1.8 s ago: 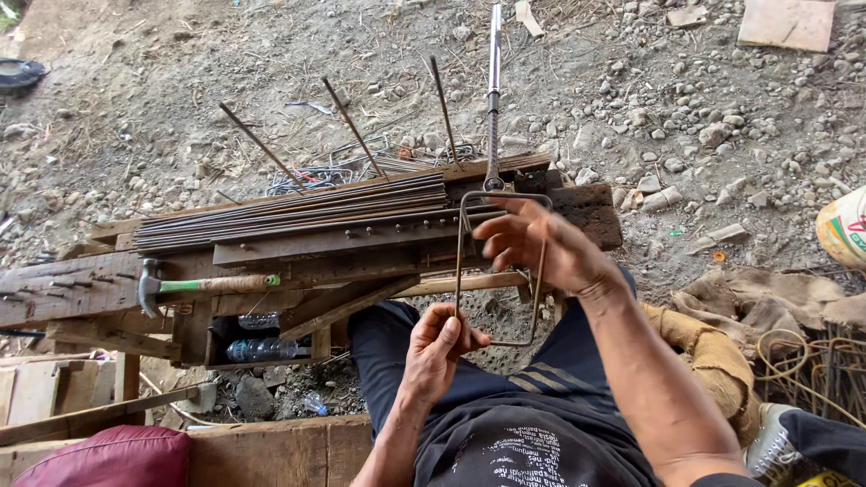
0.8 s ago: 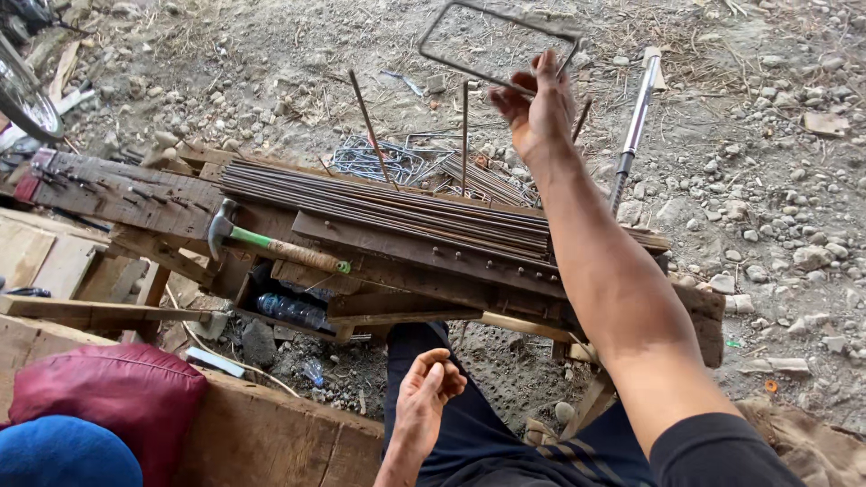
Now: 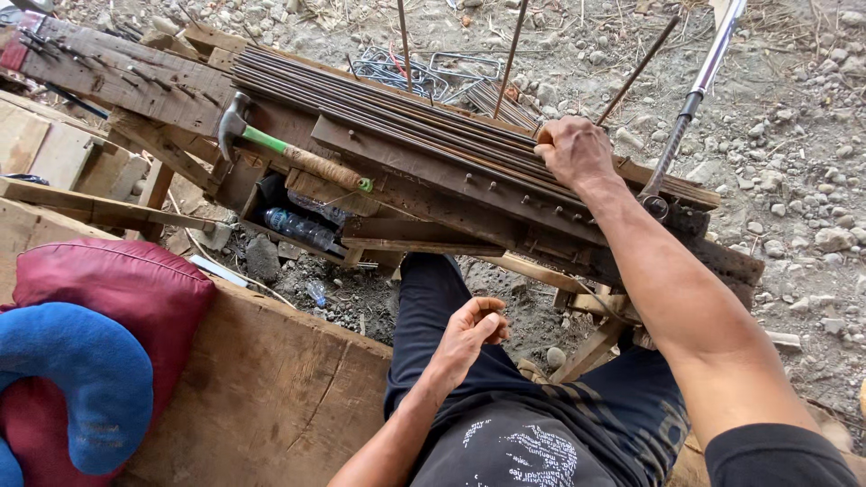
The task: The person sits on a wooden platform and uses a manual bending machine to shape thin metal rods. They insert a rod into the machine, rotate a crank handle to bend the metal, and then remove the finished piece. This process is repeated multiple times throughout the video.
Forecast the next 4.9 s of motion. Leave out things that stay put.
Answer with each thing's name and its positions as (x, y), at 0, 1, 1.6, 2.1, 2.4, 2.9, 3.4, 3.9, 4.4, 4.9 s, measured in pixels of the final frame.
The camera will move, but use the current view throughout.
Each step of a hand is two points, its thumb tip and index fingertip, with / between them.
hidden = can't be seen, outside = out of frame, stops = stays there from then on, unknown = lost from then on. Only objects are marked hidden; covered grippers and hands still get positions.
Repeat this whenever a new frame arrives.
thin metal rod: hidden (640, 237) (652, 230) (593, 262) (562, 227) (491, 180) (487, 179) (490, 178) (480, 175) (486, 171)
long metal bending lever handle: (691, 103) (691, 103) (691, 103) (691, 103) (691, 103) (691, 103) (691, 103) (691, 103) (691, 103) (758, 162)
left hand: (497, 316)/(502, 305) (618, 282)/(623, 275) (617, 274)/(622, 275) (579, 248)/(581, 244) (525, 216)/(528, 209) (488, 187)/(499, 170) (482, 182)/(492, 170) (483, 182)/(494, 171) (494, 183)/(499, 172) (497, 181)/(503, 171)
right hand: (537, 149)/(543, 148) (622, 325)/(610, 324) (632, 322)/(618, 326) (690, 390)/(684, 405) (750, 307)/(739, 312) (659, 245)/(659, 249) (669, 249)/(669, 245) (672, 244)/(667, 244) (688, 186)/(672, 143) (760, 178)/(750, 183)

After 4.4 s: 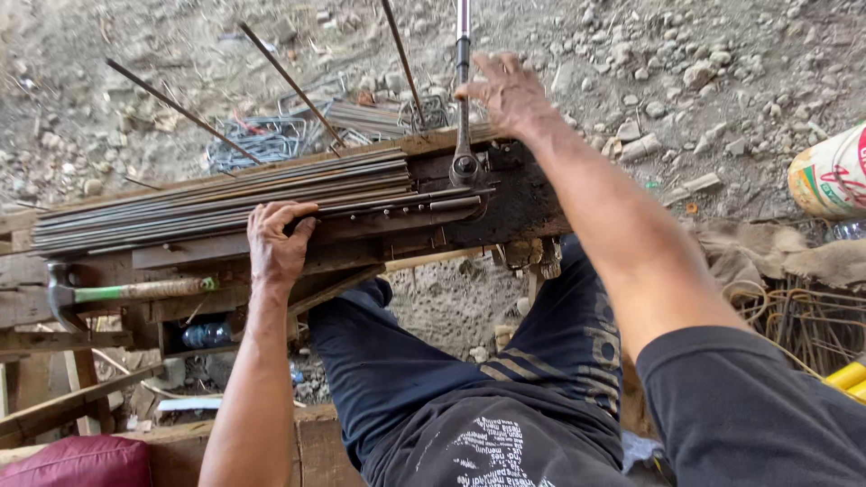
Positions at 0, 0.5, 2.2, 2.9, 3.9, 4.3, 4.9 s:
thin metal rod: (298, 219) (298, 214) (303, 211) (301, 211) (297, 216) (333, 182) (608, 138)
long metal bending lever handle: (463, 51) (544, 64) (690, 208) (674, 298) (448, 49) stops
left hand: (316, 218)/(315, 206) (314, 216)/(315, 204) (314, 217)/(315, 203) (315, 216)/(316, 201) (315, 220)/(317, 205) (318, 186)/(327, 179) (502, 266)/(502, 245)
right hand: (489, 124)/(456, 94) (553, 80)/(548, 88) (666, 221)/(694, 232) (645, 303)/(674, 314) (483, 209)/(491, 213) (544, 124)/(537, 129) (603, 166)/(600, 157)

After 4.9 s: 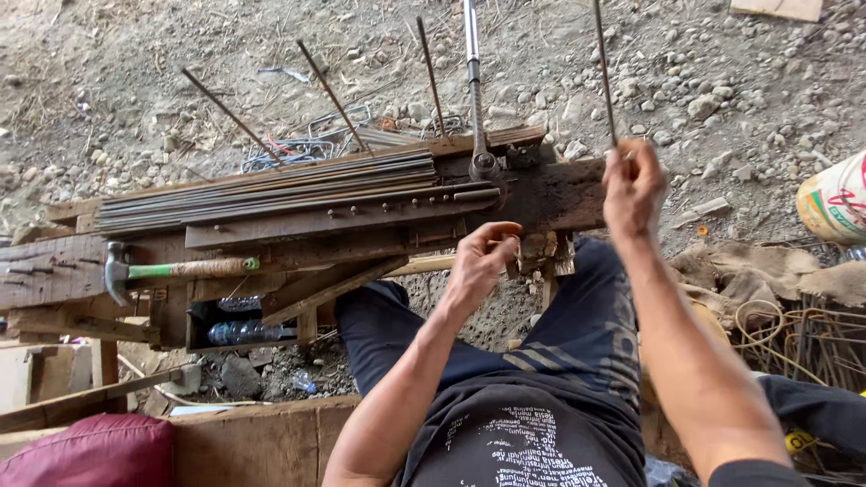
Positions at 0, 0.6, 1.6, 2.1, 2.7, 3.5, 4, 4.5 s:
thin metal rod: (613, 135) (589, 178) (578, 176) (568, 180) (569, 181) (568, 180) (567, 181) (560, 181)
long metal bending lever handle: (474, 68) (474, 68) (474, 68) (474, 68) (474, 68) (474, 68) (470, 69) (543, 99)
left hand: (520, 244)/(520, 227) (365, 234)/(364, 222) (343, 219)/(342, 202) (383, 222)/(381, 208) stops
right hand: (609, 160)/(606, 153) (618, 191)/(616, 190) (585, 182)/(587, 179) (581, 179)/(585, 184) (579, 180)/(578, 179) (542, 173)/(543, 176) (500, 118)/(468, 116) (537, 103)/(539, 110)

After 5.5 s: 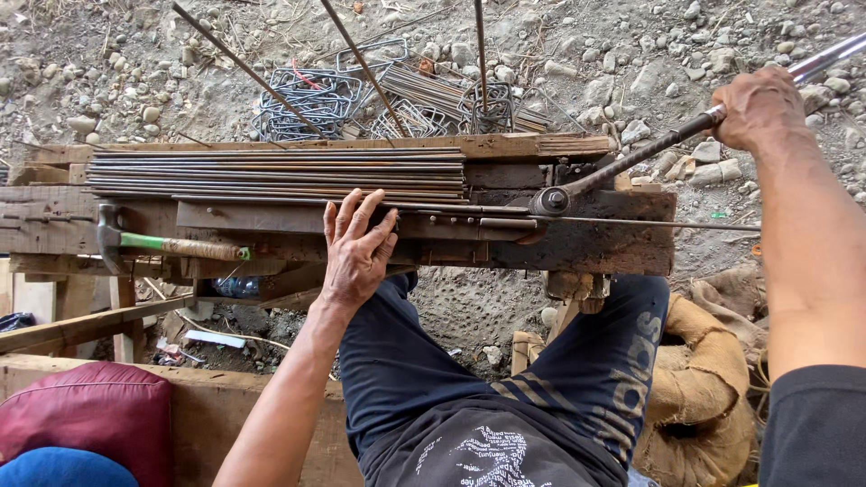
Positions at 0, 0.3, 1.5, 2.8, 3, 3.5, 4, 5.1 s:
thin metal rod: (602, 221) (630, 221) (602, 311) (507, 360) (509, 369) (534, 383) (531, 463) (438, 367)
long metal bending lever handle: (717, 115) (721, 114) (762, 218) (740, 350) (738, 348) (744, 307) (750, 295) (757, 272)
left hand: (395, 237)/(399, 214) (401, 239)/(400, 212) (639, 426)/(637, 379) (480, 463)/(470, 483) (486, 486)/outside outside outside outside
right hand: (725, 126)/(730, 130) (713, 132)/(731, 129) (754, 214)/(768, 246) (707, 349)/(737, 369) (707, 344)/(747, 359) (716, 310)/(760, 324) (720, 302)/(768, 304) (730, 281)/(771, 262)

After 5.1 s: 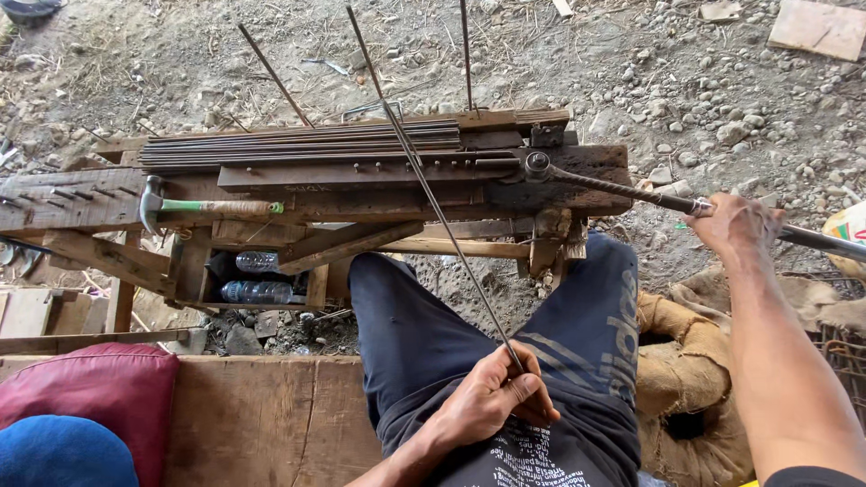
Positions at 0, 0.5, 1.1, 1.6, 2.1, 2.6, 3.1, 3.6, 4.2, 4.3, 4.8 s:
thin metal rod: (447, 227) (458, 199) (590, 147) (604, 112) (601, 118) (585, 125) (584, 128) (577, 171) (592, 162) (588, 165) (564, 161)
long metal bending lever handle: (697, 207) (516, 47) stops
left hand: (537, 375)/(535, 379) (553, 369)/(548, 372) (456, 131)/(473, 145) (483, 101)/(497, 120) (470, 80)/(473, 114) (469, 85)/(470, 119) (444, 107)/(460, 142) (427, 92)/(449, 121) (460, 213)/(476, 215) (463, 222)/(476, 227) (464, 227)/(457, 206)
right hand: (678, 218)/(707, 202) (481, 263)/(468, 230) (634, 155)/(613, 156) (652, 110)/(629, 105) (644, 121)/(653, 135) (642, 126)/(656, 159) (635, 114)/(681, 134) (616, 177)/(619, 176) (630, 167)/(633, 190) (623, 179)/(626, 186) (588, 159)/(604, 178)

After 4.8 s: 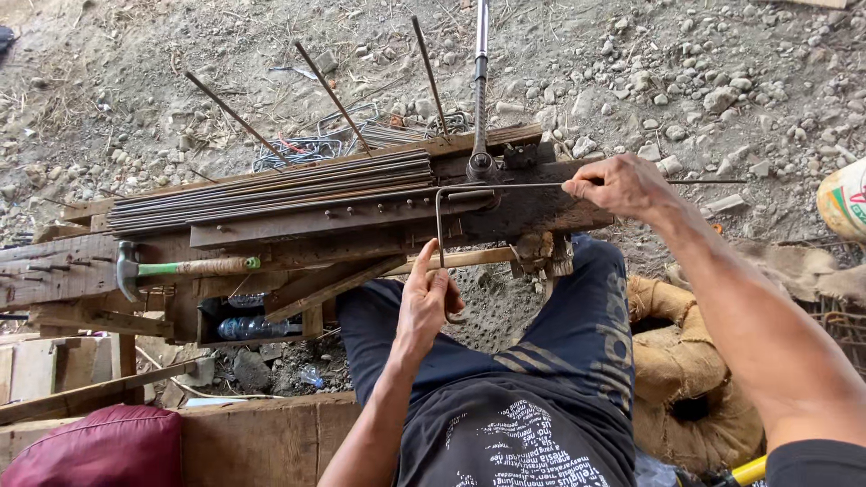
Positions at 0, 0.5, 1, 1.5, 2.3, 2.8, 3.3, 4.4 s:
thin metal rod: (541, 185) (529, 181) (527, 182) (523, 181) (526, 185) (522, 184) (527, 222) (494, 247)
long metal bending lever handle: (482, 65) (482, 65) (482, 65) (480, 66) (620, 106) (619, 108) (668, 170) (671, 258)
left hand: (444, 269)/(436, 244) (445, 265)/(439, 237) (440, 267)/(433, 237) (443, 268)/(433, 235) (443, 270)/(430, 240) (439, 291)/(427, 234) (435, 289)/(429, 230) (444, 295)/(436, 237)
right hand: (565, 185)/(583, 201) (549, 178)/(559, 190) (500, 144)/(498, 143) (511, 112)/(473, 115) (615, 116)/(631, 114) (616, 118)/(618, 105) (671, 173)/(675, 189) (657, 264)/(673, 273)

